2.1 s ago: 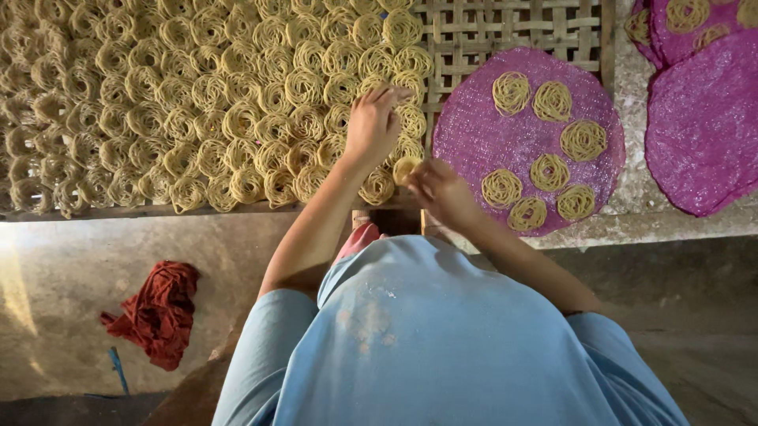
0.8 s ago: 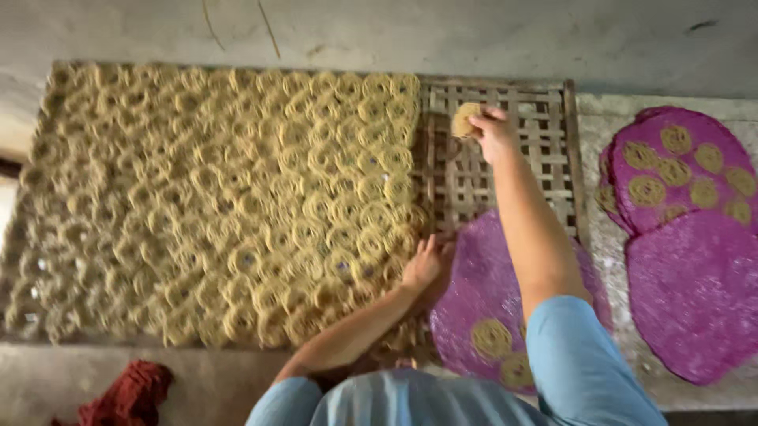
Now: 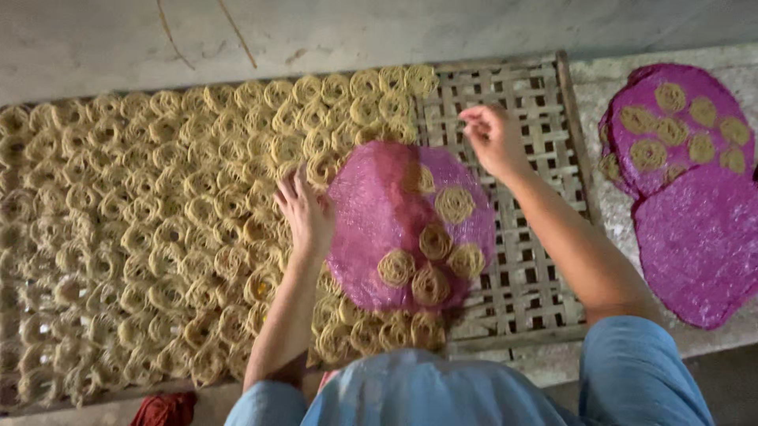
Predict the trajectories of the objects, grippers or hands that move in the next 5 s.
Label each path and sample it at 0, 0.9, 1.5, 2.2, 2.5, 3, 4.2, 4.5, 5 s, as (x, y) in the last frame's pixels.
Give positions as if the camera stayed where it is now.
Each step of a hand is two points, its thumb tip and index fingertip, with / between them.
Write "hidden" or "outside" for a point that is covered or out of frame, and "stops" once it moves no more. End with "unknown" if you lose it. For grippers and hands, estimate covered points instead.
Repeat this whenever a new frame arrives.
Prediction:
yellow noodle nest: (420, 180) (449, 85) (449, 77) stops
yellow noodle nest: (455, 204) (455, 204) (455, 204) (455, 211) (453, 218) (490, 125) (499, 73) stops
yellow noodle nest: (435, 243) (435, 243) (441, 245) (502, 121) (471, 75) stops
left hand: (324, 194)/(314, 161) (423, 240)/(425, 228) (436, 252)/(436, 219) (440, 222)/(437, 192) (429, 224)/(436, 204) (482, 134)/(488, 138) (458, 98)/(475, 76) (451, 175)/(466, 163) (409, 298)/(420, 274)
right hand: (462, 126)/(460, 118) (452, 72)/(453, 71) (448, 124)/(451, 118) (499, 119)/(497, 107) (473, 72)/(472, 63) (500, 122)/(492, 128) (509, 64)/(517, 35) (488, 153)/(492, 134) (457, 282)/(458, 274)

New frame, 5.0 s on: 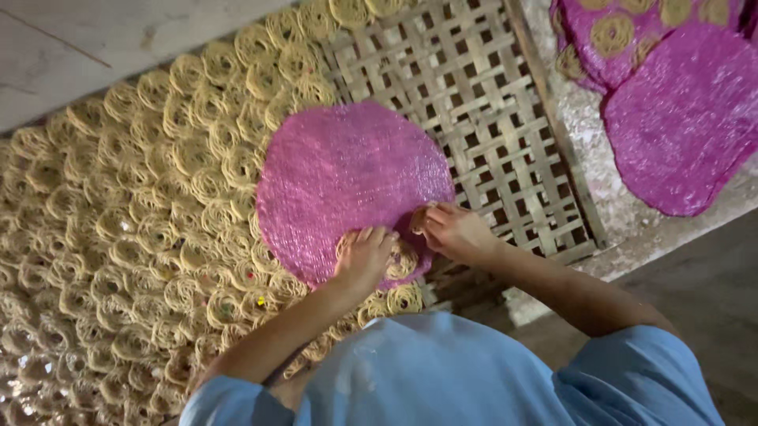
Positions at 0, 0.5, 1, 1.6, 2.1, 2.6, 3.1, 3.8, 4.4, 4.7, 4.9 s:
round magenta mesh mat: (354, 194) (354, 194) (354, 194) (354, 194) (354, 194) (365, 188) (363, 178) (377, 181) (570, 70) (592, 122) (595, 113)
round magenta mesh mat: (685, 121) (685, 121) (685, 121) (685, 121) (685, 121) (685, 121) (685, 121) (685, 121) (685, 121) (685, 121) (682, 96)
yellow noodle nest: (351, 246) (416, 239) (367, 41) outside stops
yellow noodle nest: (400, 260) (400, 260) (400, 260) (400, 260) (400, 260) (374, 245) (339, 56) (331, 47) (326, 39) stops
yellow noodle nest: (420, 221) outside outside stops
left hand: (386, 259)/(391, 232) (410, 241)/(409, 233) (383, 69)/(375, 56) (345, 163)/(337, 149) (290, 224)/(266, 201) (290, 213)/(269, 185) (292, 210)/(274, 181) (305, 193)/(276, 165) (361, 219)/(351, 204) (423, 229)/(412, 210) (439, 223)/(430, 202)
right hand: (428, 234)/(426, 225) outside outside/(398, 8) outside (374, 179)/(363, 171) (398, 222)/(385, 216) (345, 39)/(341, 30) (321, 184)/(317, 151) (701, 87)/(701, 77) (711, 122)/(716, 122) (749, 96)/outside

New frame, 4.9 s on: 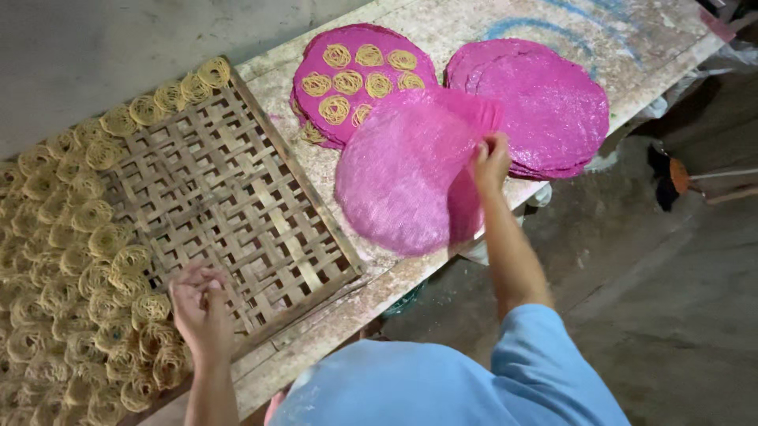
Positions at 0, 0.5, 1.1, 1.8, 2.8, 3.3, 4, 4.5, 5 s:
round magenta mesh mat: (412, 174) (582, 85) (530, 113) stops
round magenta mesh mat: (432, 148) (583, 74) hidden hidden hidden hidden hidden hidden hidden
round magenta mesh mat: (361, 80) (361, 80) (364, 86) (272, 199) (266, 277) stops
yellow noodle nest: (316, 84) (316, 84) (316, 84) hidden (264, 206) (153, 139) (140, 142) stops
yellow noodle nest: (334, 109) (334, 109) (334, 109) hidden (224, 248) (160, 216) (158, 172) (184, 127) (178, 130)
yellow noodle nest: (336, 56) (336, 56) (336, 56) (336, 56) (336, 56) (336, 56) (336, 56) (336, 56) (311, 237)
left hand: (214, 284)/(199, 266) (208, 274)/(197, 262) (277, 240)/(271, 227) (218, 238)/(254, 221) (238, 262)/(236, 245) (145, 214)/(148, 213) (140, 176)/(146, 170) (232, 254)/(224, 233) (264, 266)/(260, 248)
right hand: (485, 139)/(488, 132) (608, 77)/(654, 90) (408, 116)/(407, 110) (265, 227)/(252, 231) (258, 203)/(265, 199) (145, 131)/(147, 120) (152, 167)/(157, 169) (178, 122)/(177, 107) (277, 230)/(278, 217)

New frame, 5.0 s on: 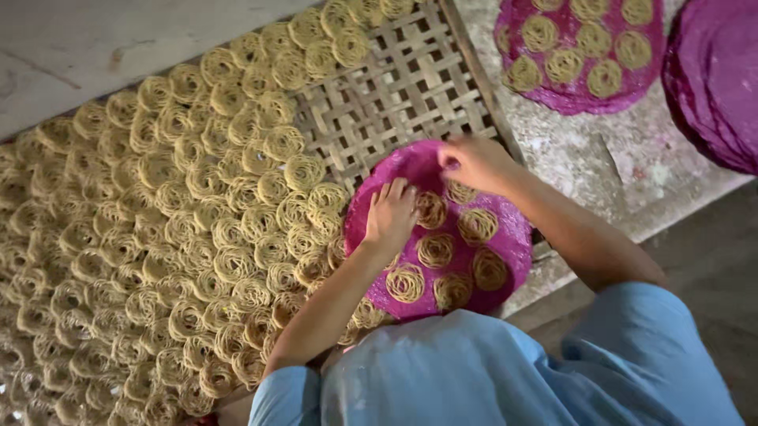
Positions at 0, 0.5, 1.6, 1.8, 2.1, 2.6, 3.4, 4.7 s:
yellow noodle nest: (461, 188) (471, 151) (373, 30) (373, 30) (373, 30) (373, 30) (373, 30) hidden
yellow noodle nest: (429, 209) (431, 214) (380, 85) (406, 23) (400, 15) (401, 19) (401, 19) hidden
yellow noodle nest: (385, 248) (385, 248) (385, 248) (385, 248) (385, 246) (406, 243) (423, 6) hidden
yellow noodle nest: (477, 225) (477, 225) (477, 225) (477, 225) (477, 225) (477, 225) (477, 225) (459, 120)
yellow noodle nest: (435, 250) (435, 250) (435, 250) (435, 250) (435, 250) (435, 250) (435, 250) (356, 236)
left hand: (416, 212)/(411, 193) (427, 211)/(421, 201) (379, 138)/(375, 124) (390, 223)/(390, 196) (369, 245)/(372, 226) (413, 250)/(404, 229) (349, 268)/(340, 256) (368, 231)/(362, 211)
right hand: (443, 179)/(444, 165) (469, 143)/(469, 143) (379, 68)/(373, 74) outside (407, 14)/outside (420, 237)/(415, 238) outside (463, 96)/(465, 94)

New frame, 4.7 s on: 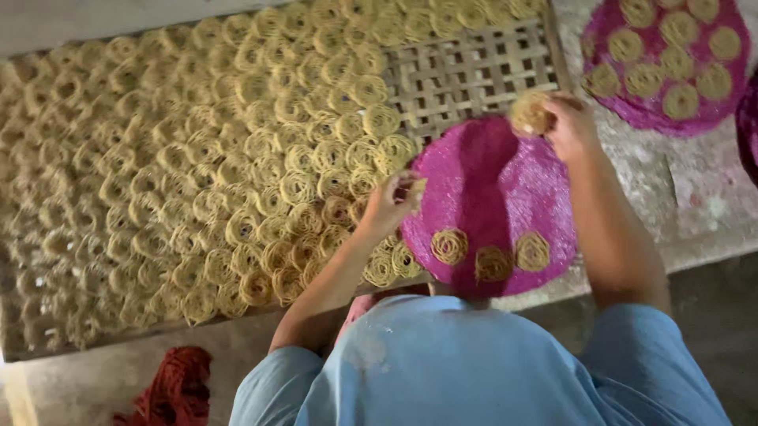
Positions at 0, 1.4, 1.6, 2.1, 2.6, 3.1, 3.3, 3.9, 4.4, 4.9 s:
yellow noodle nest: (531, 114) (389, 57) (389, 57) hidden hidden hidden hidden hidden hidden hidden
yellow noodle nest: (415, 192) (418, 47) (412, 51) hidden hidden hidden hidden hidden hidden hidden
yellow noodle nest: (532, 251) (532, 251) (532, 251) (532, 251) (529, 251) (510, 93) (456, 45) (447, 43) (447, 43) hidden
yellow noodle nest: (449, 246) (449, 246) (449, 246) (449, 246) (448, 247) (382, 189) (375, 190) (401, 114) (471, 39) (471, 40)
left hand: (421, 197)/(418, 179) (431, 213)/(436, 193) (430, 237)/(439, 219) (447, 258)/(456, 232) (439, 250)/(442, 236) (388, 199)/(386, 188) (383, 199)/(380, 188) (405, 141)/(406, 122) (411, 174)/(418, 162) (443, 259)/(446, 231)
right hand: (539, 93)/(541, 92) (416, 44)/(416, 28) (416, 48)/(427, 12) (493, 216)/(492, 197) (524, 269)/(524, 260) (524, 80)/(521, 77) (461, 32)/(464, 25) (416, 102)/(408, 109) (479, 21)/(478, 6) (480, 203)/(474, 180)

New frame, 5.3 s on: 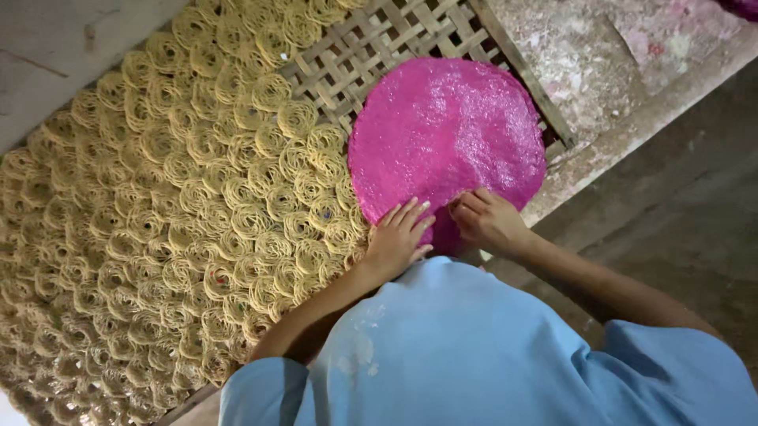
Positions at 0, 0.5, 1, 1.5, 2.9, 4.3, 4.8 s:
round magenta mesh mat: (447, 154) (447, 154) (447, 154) (443, 152) outside outside outside
yellow noodle nest: (462, 208) (451, 17) outside outside outside outside hidden
yellow noodle nest: hidden hidden hidden hidden (384, 101) outside outside
left hand: (430, 248)/(430, 217) (425, 227)/(421, 215) (394, 205)/(394, 198) (370, 198)/(351, 173) (375, 117)/(363, 98) (345, 167)/(321, 154) (328, 146)/(321, 139)
right hand: (463, 217)/(459, 212) (455, 3)/outside outside (444, 83)/(450, 57) outside outside (475, 74)/(478, 60)

